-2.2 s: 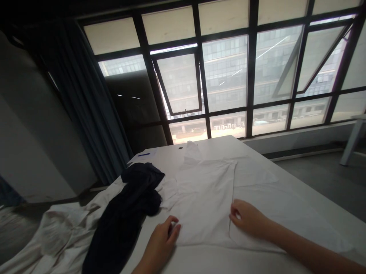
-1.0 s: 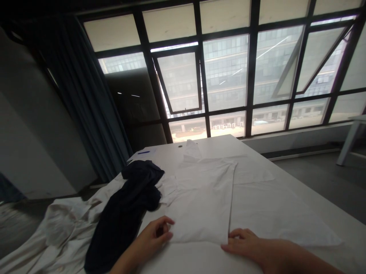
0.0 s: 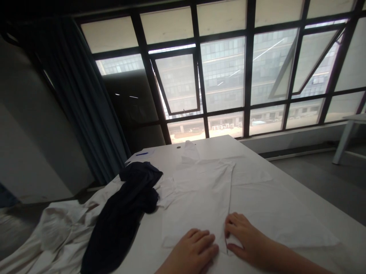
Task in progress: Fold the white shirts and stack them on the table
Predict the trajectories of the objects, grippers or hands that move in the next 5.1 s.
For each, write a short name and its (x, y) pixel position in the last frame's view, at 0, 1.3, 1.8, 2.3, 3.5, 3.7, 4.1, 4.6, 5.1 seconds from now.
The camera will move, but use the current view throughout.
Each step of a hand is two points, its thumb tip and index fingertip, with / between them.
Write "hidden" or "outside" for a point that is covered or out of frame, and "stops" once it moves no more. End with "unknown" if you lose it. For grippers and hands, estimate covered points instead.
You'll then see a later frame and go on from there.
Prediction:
white shirt: (222, 201) (224, 204) (223, 206) (223, 206) (222, 206) (222, 206) (221, 207) stops
left hand: (213, 262)/(219, 246) (218, 259)/(225, 236) (214, 243)/(219, 234) (215, 267)/(219, 230) (218, 267)/(215, 231) (218, 268)/(215, 231) (217, 267)/(217, 225) (217, 269)/(219, 231) (185, 265)/(190, 231)
right hand: (232, 247)/(227, 239) (237, 182)/(237, 176) (235, 172)/(234, 168) (227, 176)/(226, 172) (213, 185)/(219, 175) (215, 176)/(221, 168) (210, 192)/(218, 179) (222, 179)/(230, 170) (222, 181)/(223, 171)

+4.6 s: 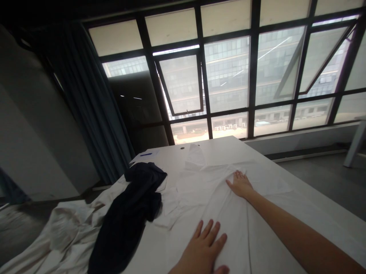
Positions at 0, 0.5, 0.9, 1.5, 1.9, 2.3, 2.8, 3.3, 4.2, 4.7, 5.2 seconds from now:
white shirt: (229, 212) (229, 212) (229, 211) (230, 211) (231, 210) (230, 209) (238, 221) (240, 222) stops
left hand: outside/(227, 236) (192, 270)/(197, 235) (193, 271)/(196, 235) (201, 264)/(203, 235) (224, 230)/(218, 204) (222, 230)/(218, 204) (226, 263)/(226, 233) (195, 189)/(196, 185) (196, 183)/(194, 184) (188, 181)/(182, 180) (183, 162)/(183, 162)
right hand: (227, 181)/(236, 172) (228, 183)/(229, 173) outside/(197, 237) (226, 254)/(212, 236) (225, 195)/(224, 184) (221, 183)/(224, 174) (227, 197)/(230, 184) (227, 201)/(231, 187) stops

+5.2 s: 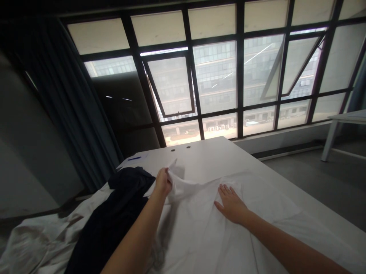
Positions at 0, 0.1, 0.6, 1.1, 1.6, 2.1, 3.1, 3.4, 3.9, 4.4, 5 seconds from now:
white shirt: (227, 225) (227, 226) (226, 231) (222, 229) (223, 230) (221, 228) (219, 226) (220, 226) stops
left hand: (170, 166)/(170, 166) (171, 167)/(168, 167) (169, 230)/(174, 225) (158, 210)/(165, 200) (155, 207)/(160, 204) (158, 209)/(163, 204) (163, 199)/(163, 198) (160, 199)/(159, 200) (165, 198)/(165, 199) (168, 195)/(171, 191) (197, 220)/(191, 197)
right hand: (215, 203)/(218, 189) (216, 201)/(218, 189) (216, 198)/(213, 197) (231, 203)/(225, 202) (226, 213)/(222, 204) (211, 196)/(211, 193) (197, 186)/(196, 184) (198, 185)/(197, 182) (200, 183)/(199, 182) (199, 181)/(198, 181) (207, 183)/(208, 176)

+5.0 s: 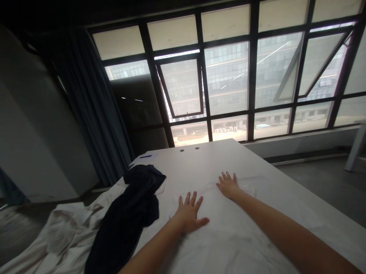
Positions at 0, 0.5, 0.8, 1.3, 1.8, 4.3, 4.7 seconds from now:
white shirt: (233, 228) (233, 227) (231, 222) (229, 210) (233, 209) (236, 228) (235, 226)
left hand: (208, 220)/(202, 197) (201, 247)/(194, 219) (200, 226)/(193, 202) (216, 219)/(214, 201) (229, 231)/(234, 223) outside (199, 205)/(191, 193)
right hand: (218, 184)/(218, 178) (247, 218)/(243, 204) (241, 207)/(239, 193) (235, 190)/(236, 182) (265, 210)/(263, 211) (251, 232)/(240, 218) (249, 246)/(237, 218)

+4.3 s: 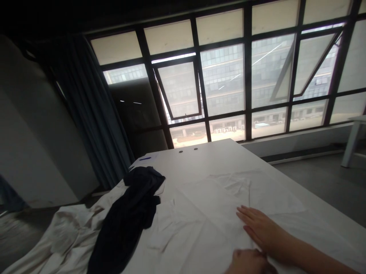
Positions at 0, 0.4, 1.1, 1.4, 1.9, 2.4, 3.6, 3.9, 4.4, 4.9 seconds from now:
white shirt: (232, 223) (231, 222) (232, 230) (231, 229) (231, 230) (232, 231) (230, 226) (230, 226) (227, 212) (225, 205)
left hand: outside/(275, 268) (197, 204)/(189, 192) (173, 219)/(183, 208) (172, 218)/(182, 208) (171, 212)/(173, 214) (171, 211)/(174, 212) (192, 242)/(192, 220) (194, 266)/(199, 243) (194, 210)/(192, 194) (213, 223)/(211, 204)
right hand: (245, 226)/(236, 214) (244, 239)/(233, 214) (220, 195)/(221, 195) (213, 190)/(211, 190) (213, 189)/(212, 190) (211, 190)/(211, 191) (214, 213)/(209, 200) (244, 250)/(235, 225) (226, 201)/(226, 188) (228, 192)/(227, 189)

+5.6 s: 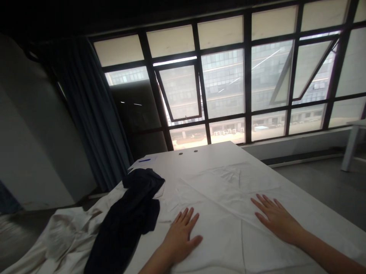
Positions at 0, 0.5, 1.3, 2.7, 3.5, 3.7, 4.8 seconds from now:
white shirt: (228, 208) (227, 202) (227, 200) (224, 196) (224, 202) stops
left hand: (201, 239)/(199, 213) (201, 232)/(203, 215) (206, 238)/(214, 231) (169, 232)/(174, 227) (172, 221)/(168, 234) (170, 220)/(168, 231) (167, 224)/(168, 220)
right hand: (256, 215)/(251, 200) (248, 204)/(245, 194) (232, 245)/(220, 235) (309, 201)/(300, 206) (288, 202)/(290, 203) (287, 199)/(293, 206) (290, 202)/(294, 206)

